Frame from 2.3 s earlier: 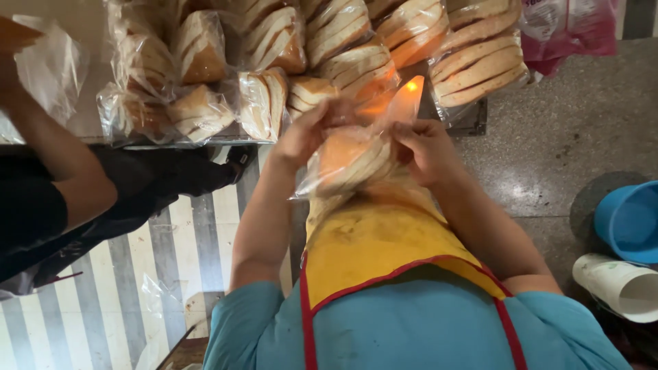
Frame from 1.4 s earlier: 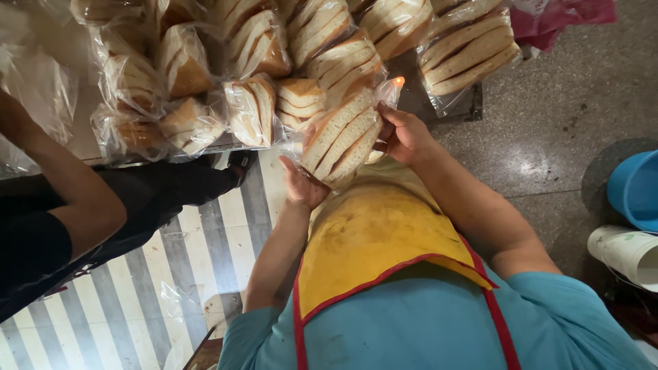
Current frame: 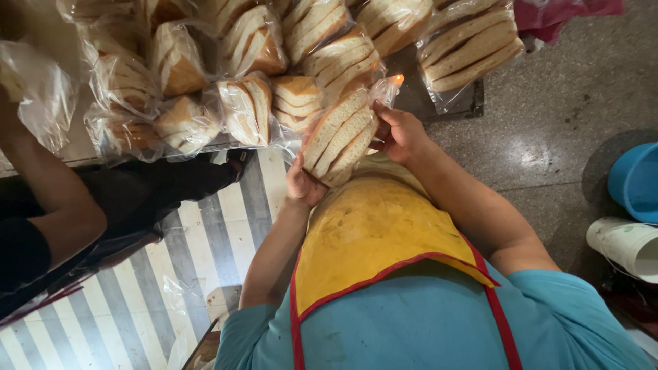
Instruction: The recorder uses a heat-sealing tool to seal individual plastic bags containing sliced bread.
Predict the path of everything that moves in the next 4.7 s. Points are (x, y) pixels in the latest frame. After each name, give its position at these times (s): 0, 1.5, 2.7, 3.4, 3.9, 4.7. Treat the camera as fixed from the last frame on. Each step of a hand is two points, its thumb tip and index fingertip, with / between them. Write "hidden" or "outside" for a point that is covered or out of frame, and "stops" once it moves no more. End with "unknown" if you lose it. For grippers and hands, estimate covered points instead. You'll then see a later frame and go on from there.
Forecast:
clear bag of sliced bread: (340, 138) (318, 179) (319, 182) (344, 232) (353, 226) outside
left hand: (296, 155)/(317, 122) (299, 205)/(295, 178) (297, 211)/(293, 186) (289, 257)/(306, 244) (304, 241)/(311, 228) (265, 104)/(261, 93)
right hand: (379, 104)/(368, 107) (351, 133)/(340, 147) (348, 137)/(339, 150) (342, 206)/(354, 174) (355, 181)/(357, 177) outside

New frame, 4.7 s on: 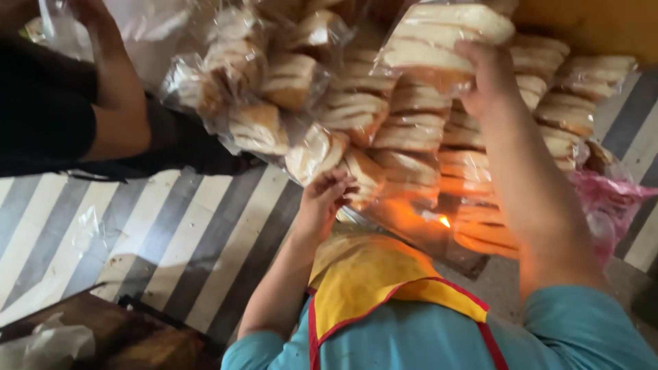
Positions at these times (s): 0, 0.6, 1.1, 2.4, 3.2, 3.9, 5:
clear bag of sliced bread: (444, 43) (499, 19) hidden hidden hidden hidden hidden
clear bag of sliced bread: hidden outside (482, 11) (409, 291) (388, 262) (403, 251) (391, 242)
left hand: (340, 183)/(341, 172) (326, 193)/(311, 181) (325, 166)/(315, 148) (391, 338)/(394, 290) (404, 302)/(392, 296) (420, 282)/(428, 249) (395, 181)/(398, 174)
right hand: (460, 48)/(456, 37) outside outside (415, 339)/(446, 340) (397, 310)/(394, 278) (414, 257)/(407, 261) (408, 242)/(405, 241)

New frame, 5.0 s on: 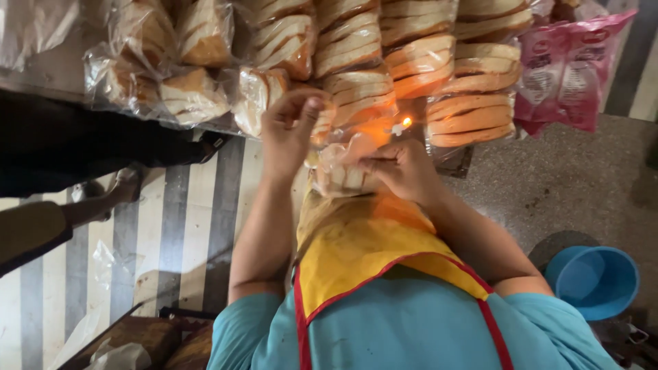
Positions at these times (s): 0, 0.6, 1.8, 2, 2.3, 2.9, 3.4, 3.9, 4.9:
clear bag of sliced bread: (347, 170) (331, 172) (339, 170) (338, 170) (337, 170) (338, 168) (337, 227) (334, 236) (345, 177)
left hand: (320, 106)/(323, 99) (270, 165)/(310, 146) (296, 174)/(316, 148) (295, 173)/(316, 149) (296, 173)/(316, 148) (301, 177)/(316, 148) (292, 203)/(304, 202) (296, 197)/(300, 207) (320, 208)/(321, 157)
right hand: (362, 163)/(361, 164) (382, 139)/(369, 146) (391, 140)/(376, 144) (390, 138)/(376, 142) (388, 137)/(375, 141) (388, 138)/(377, 141) (358, 198)/(366, 183) (356, 189)/(351, 177) (377, 169)/(357, 134)

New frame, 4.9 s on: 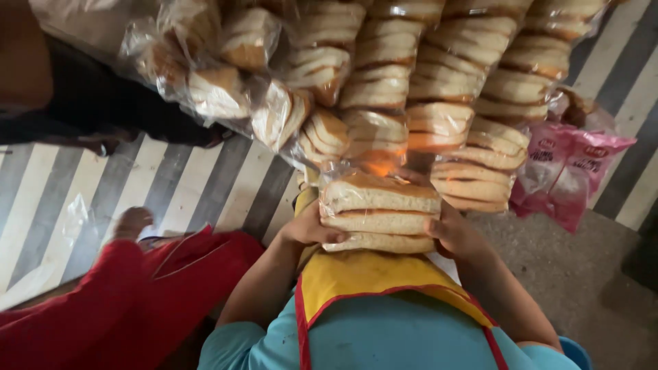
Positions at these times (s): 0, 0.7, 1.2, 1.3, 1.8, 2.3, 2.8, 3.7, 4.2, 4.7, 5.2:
clear bag of sliced bread: (378, 214) outside hidden hidden hidden hidden hidden hidden hidden hidden hidden
clear bag of sliced bread: (218, 94) (218, 94) (218, 94) (218, 94) (307, 123) (351, 156) (367, 202) (411, 132) (401, 142) (407, 140) (383, 147)
left hand: (343, 236)/(354, 188) (307, 165)/(300, 154) (311, 140)/(319, 119) (315, 141)/(324, 125) (271, 121)/(264, 117) (295, 129)/(276, 131) (358, 247)/(349, 225) (312, 112)/(334, 115) (356, 150)/(372, 122) (347, 129)/(366, 126) (327, 120)/(330, 131)
right hand: (419, 217)/(403, 179) outside outside outside (407, 114)/(401, 104) (368, 144)/(323, 142) (378, 166)/(359, 161) (490, 91)/(458, 116) (561, 222)/(510, 187) (448, 191)/(450, 178) (436, 182)/(432, 179)

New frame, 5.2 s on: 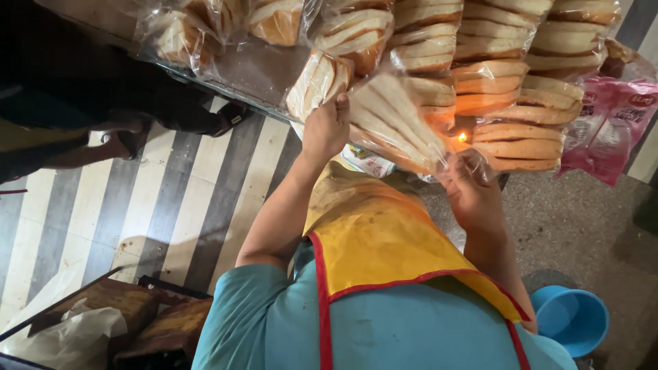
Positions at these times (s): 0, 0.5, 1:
clear bag of sliced bread: (396, 125) (394, 130) (394, 138)
left hand: (344, 99)/(345, 110) (343, 121)/(334, 106) (351, 137)/(360, 121)

